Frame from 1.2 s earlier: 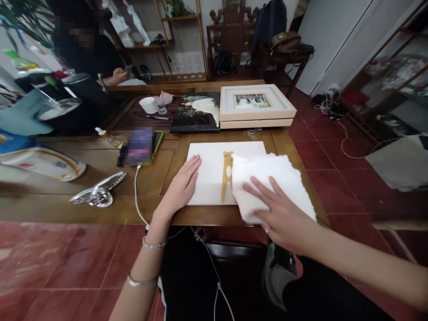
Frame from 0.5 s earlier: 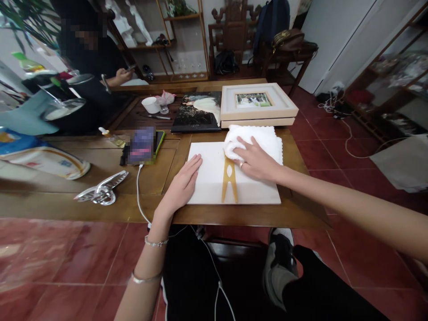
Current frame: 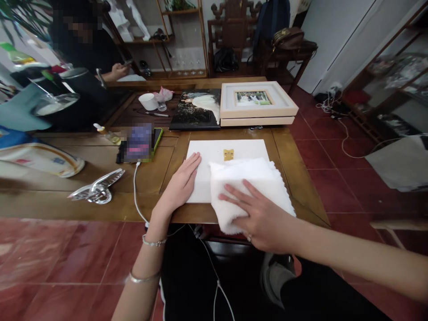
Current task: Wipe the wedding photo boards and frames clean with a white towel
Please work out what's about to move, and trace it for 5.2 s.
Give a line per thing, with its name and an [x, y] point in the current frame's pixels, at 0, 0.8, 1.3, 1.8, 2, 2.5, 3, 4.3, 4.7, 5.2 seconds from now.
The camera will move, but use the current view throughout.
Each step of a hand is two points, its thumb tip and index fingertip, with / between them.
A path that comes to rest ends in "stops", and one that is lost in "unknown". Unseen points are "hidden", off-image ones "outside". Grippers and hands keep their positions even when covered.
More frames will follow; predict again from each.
white towel: [249, 190] [239, 187] [237, 148] [228, 191] [238, 175] [209, 143] [266, 145] [263, 153] [273, 191] [264, 146]
left hand: [197, 171]/[204, 157] [197, 171]/[205, 158] [198, 170]/[205, 157] [190, 166]/[197, 151] [201, 170]/[206, 157] [200, 170]/[208, 161] stops
right hand: [243, 231]/[229, 226] [222, 226]/[212, 217] [222, 165]/[211, 157] [217, 230]/[208, 227] [229, 206]/[218, 201] [191, 150]/[190, 152] [256, 150]/[255, 153] [264, 173]/[247, 170] [285, 225]/[257, 225] [266, 157]/[255, 160]

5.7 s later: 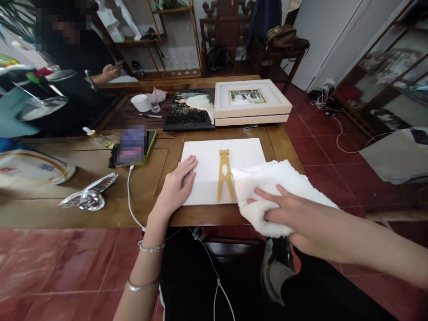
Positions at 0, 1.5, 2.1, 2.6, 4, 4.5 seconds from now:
white towel: [278, 194] [257, 154] [257, 165] [250, 185] [234, 152] [229, 186]
right hand: [301, 229]/[274, 238] [255, 175]/[236, 170] [256, 184]/[235, 180] [242, 221]/[225, 217] [228, 174]/[211, 170] [218, 221]/[205, 217]

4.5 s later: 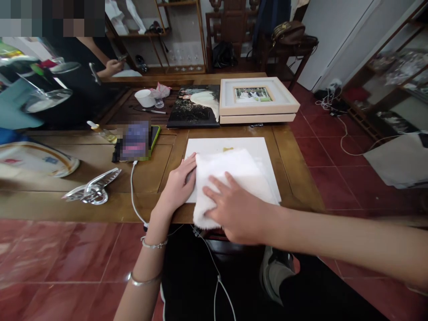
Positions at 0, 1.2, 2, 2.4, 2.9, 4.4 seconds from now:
white towel: [233, 185] [239, 163] [250, 141] [272, 163] [269, 151] [287, 196]
right hand: [221, 220]/[208, 215] [227, 186]/[217, 187] [241, 146]/[235, 149] [275, 181]/[258, 181] [268, 163]/[260, 166] [301, 215]/[288, 223]

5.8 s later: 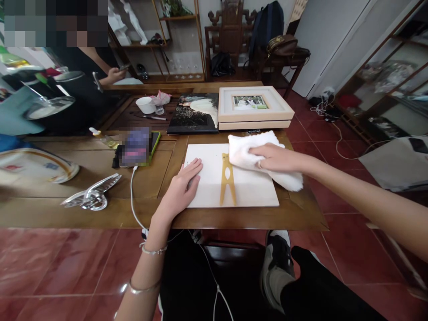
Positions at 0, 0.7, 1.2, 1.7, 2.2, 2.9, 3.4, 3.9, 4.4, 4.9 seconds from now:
white towel: [264, 156] [249, 197] [242, 154] [239, 182] [239, 167] [233, 154] [234, 188] [209, 149] [261, 148] [275, 197]
left hand: [200, 177]/[207, 165] [200, 177]/[207, 165] [200, 177]/[207, 165] [200, 176]/[208, 165] [200, 177]/[207, 165] [195, 173]/[201, 156] [193, 172]/[203, 163] [199, 176]/[205, 166] stops
right hand: [260, 164]/[258, 165] [259, 235]/[232, 233] [233, 171]/[222, 171] [229, 208]/[219, 210] [228, 191]/[222, 194] [219, 163]/[209, 163] [227, 222]/[222, 226] [198, 155]/[193, 159] [254, 148]/[250, 149] [302, 225]/[288, 229]

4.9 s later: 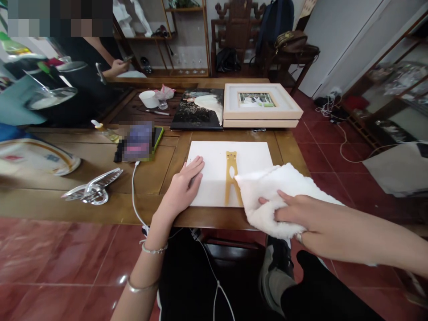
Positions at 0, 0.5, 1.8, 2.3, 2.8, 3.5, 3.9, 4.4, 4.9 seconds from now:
white towel: [281, 199] [267, 150] [282, 183] [273, 166] [280, 186] [254, 153] [244, 192] [243, 149] [242, 184]
right hand: [308, 229]/[294, 233] [259, 152]/[259, 153] [285, 198]/[278, 200] [266, 171]/[267, 171] [285, 204]/[278, 206] [243, 161]/[233, 161] [245, 230]/[229, 228] [228, 166]/[218, 159] [230, 218]/[214, 212]

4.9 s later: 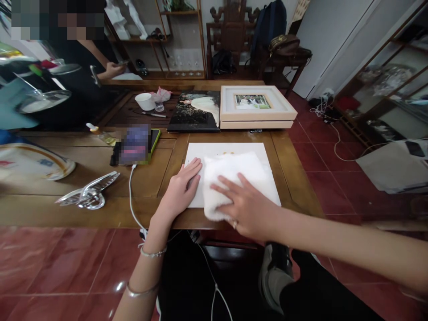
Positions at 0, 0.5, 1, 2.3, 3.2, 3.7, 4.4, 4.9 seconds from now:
white towel: [239, 185] [230, 155] [235, 180] [213, 150] [263, 149] [284, 203] [277, 175] [275, 159]
right hand: [228, 219]/[213, 213] [218, 175]/[205, 169] [228, 207]/[214, 204] [200, 153]/[195, 156] [252, 152]/[249, 154] [298, 229]/[288, 235] [272, 188]/[269, 189] [264, 166]/[261, 166]

